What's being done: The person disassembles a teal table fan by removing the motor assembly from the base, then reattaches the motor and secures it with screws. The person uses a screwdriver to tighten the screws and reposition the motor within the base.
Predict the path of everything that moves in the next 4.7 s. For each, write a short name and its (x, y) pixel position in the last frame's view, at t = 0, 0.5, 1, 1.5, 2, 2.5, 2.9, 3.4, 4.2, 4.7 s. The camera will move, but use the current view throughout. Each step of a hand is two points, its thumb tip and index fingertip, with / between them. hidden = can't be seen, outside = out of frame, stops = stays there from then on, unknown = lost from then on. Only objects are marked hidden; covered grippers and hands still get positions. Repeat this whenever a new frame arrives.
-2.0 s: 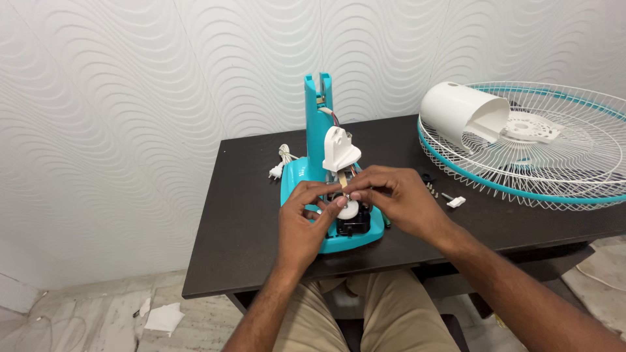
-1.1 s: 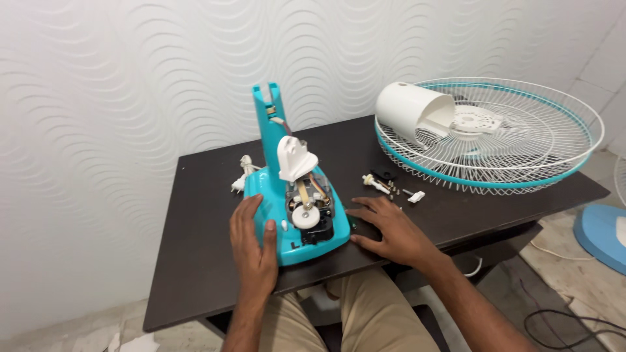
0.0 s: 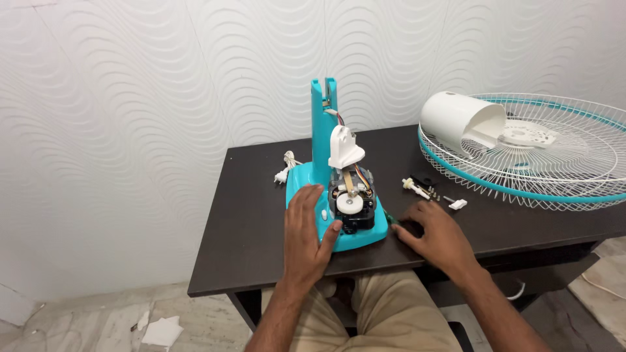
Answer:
green-handled screwdriver: (390, 219) (418, 168) (360, 147) (350, 146) (349, 146) (349, 146) (343, 145) (350, 132) (351, 147) (348, 147)
left hand: (340, 219)/(320, 184) (363, 206)/(337, 183) (363, 198)/(345, 187) stops
right hand: (397, 228)/(405, 218) (424, 166)/(421, 158) (362, 139)/(358, 113) (352, 139)/(346, 115) (349, 139)/(341, 114) (350, 136)/(337, 114) (339, 134)/(330, 116) (348, 125)/(359, 111) (347, 139)/(353, 125) (345, 140)/(349, 127)

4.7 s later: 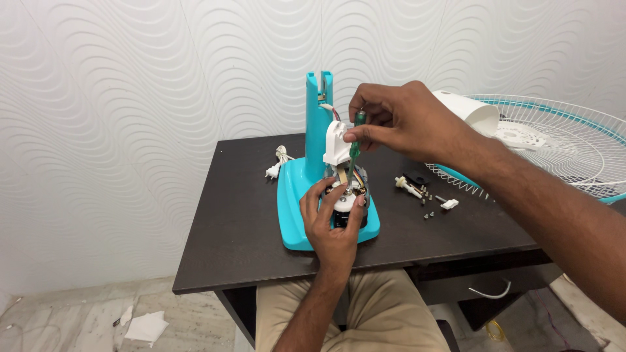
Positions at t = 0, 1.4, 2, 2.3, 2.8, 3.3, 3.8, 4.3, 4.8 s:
green-handled screwdriver: (355, 147) (354, 154) (357, 150) (356, 155) (360, 162) (360, 156) (366, 162) (358, 157) (367, 162)
right hand: (351, 140)/(356, 125) (347, 148)/(346, 136) (356, 167)/(351, 148) (357, 161)/(366, 147) (356, 160)/(382, 144) (364, 171)/(357, 159) (354, 161)/(378, 152) (362, 174)/(352, 166) (376, 189)/(353, 158)

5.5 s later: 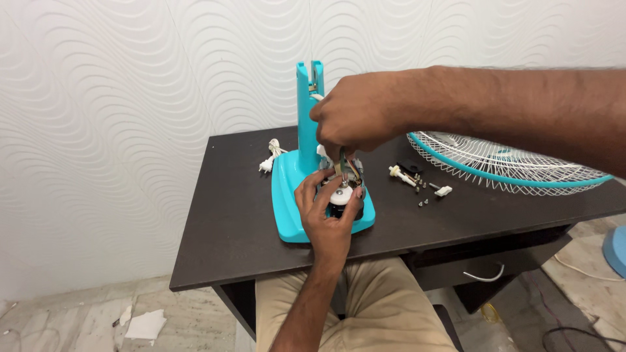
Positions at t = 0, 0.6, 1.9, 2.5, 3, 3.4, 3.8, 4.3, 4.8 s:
green-handled screwdriver: (342, 156) (354, 150) (347, 166) (349, 165) (343, 164) stops
right hand: (347, 158)/(337, 154) (362, 163)/(351, 153) (348, 165)/(369, 151) (342, 161)/(375, 161) (350, 163)/(341, 161) (355, 163)/(361, 157) (346, 158)/(347, 157) (349, 163)/(359, 159) (347, 161)/(346, 162)

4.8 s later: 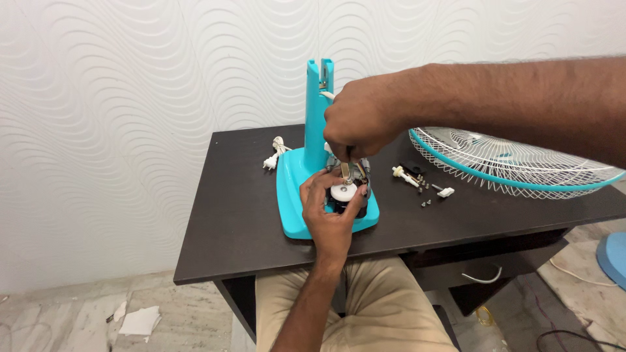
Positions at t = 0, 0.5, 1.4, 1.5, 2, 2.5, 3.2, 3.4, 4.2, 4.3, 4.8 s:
right hand: (356, 160)/(356, 160) (354, 162)/(364, 159) (355, 164)/(363, 163) (360, 172)/(363, 162) (354, 152)/(351, 151) (379, 162)/(374, 154) (372, 175)/(370, 160) (362, 177)/(357, 160) (364, 179)/(379, 172) (365, 180)/(376, 174) (373, 171)/(379, 166)

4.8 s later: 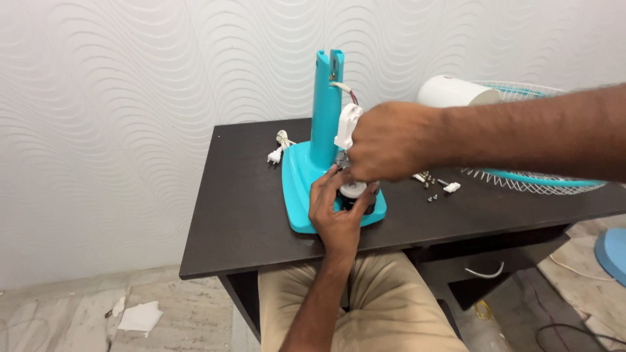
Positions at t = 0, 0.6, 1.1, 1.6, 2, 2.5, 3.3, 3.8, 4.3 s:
green-handled screwdriver: hidden hidden (393, 152) (410, 174) (408, 179) (408, 180) (402, 186) stops
fan motor assembly with white bracket: (357, 182) (357, 176) (366, 172) stops
left hand: (372, 185)/(351, 174) (371, 188)/(354, 176) (384, 200)/(360, 174) (346, 189)/(348, 174) (377, 186)/(356, 172) (359, 178)/(345, 160) (393, 190)/(347, 159) (371, 184)/(363, 173) (361, 180)/(357, 164)
right hand: (381, 164)/(387, 159) (366, 173)/(377, 184) (392, 158)/(402, 178) (400, 171)/(396, 191) (395, 178)/(391, 196) (393, 188)/(392, 159) (391, 193)/(382, 165) stops

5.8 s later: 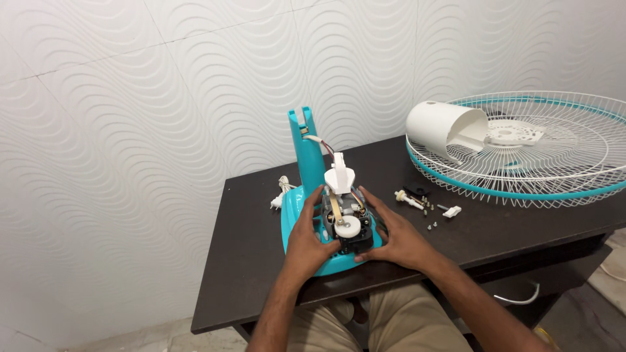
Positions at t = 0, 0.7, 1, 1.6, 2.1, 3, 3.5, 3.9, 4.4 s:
green-handled screwdriver: (378, 223) (389, 200) hidden hidden hidden (402, 106) (389, 27) (398, 34) (389, 28)
fan motor assembly with white bracket: (346, 212) (351, 195) (335, 160) (344, 135) (336, 193) (356, 76) (327, 28) (324, 20) (314, 32)
left hand: (344, 244)/(321, 186) (353, 231)/(329, 179) (343, 190)/(311, 147) (362, 155)/(320, 129) (338, 223)/(318, 177) (273, 112)/(270, 107) (289, 124)/(293, 118) (310, 136)/(288, 118) (308, 140)/(288, 123)
right hand: (356, 262)/(362, 188) (363, 240)/(360, 165) (343, 236)/(367, 129) (325, 178)/(382, 101) (336, 233)/(354, 168) (380, 63)/(369, 84) outside/(348, 31) outside/(344, 21) outside/(330, 31)

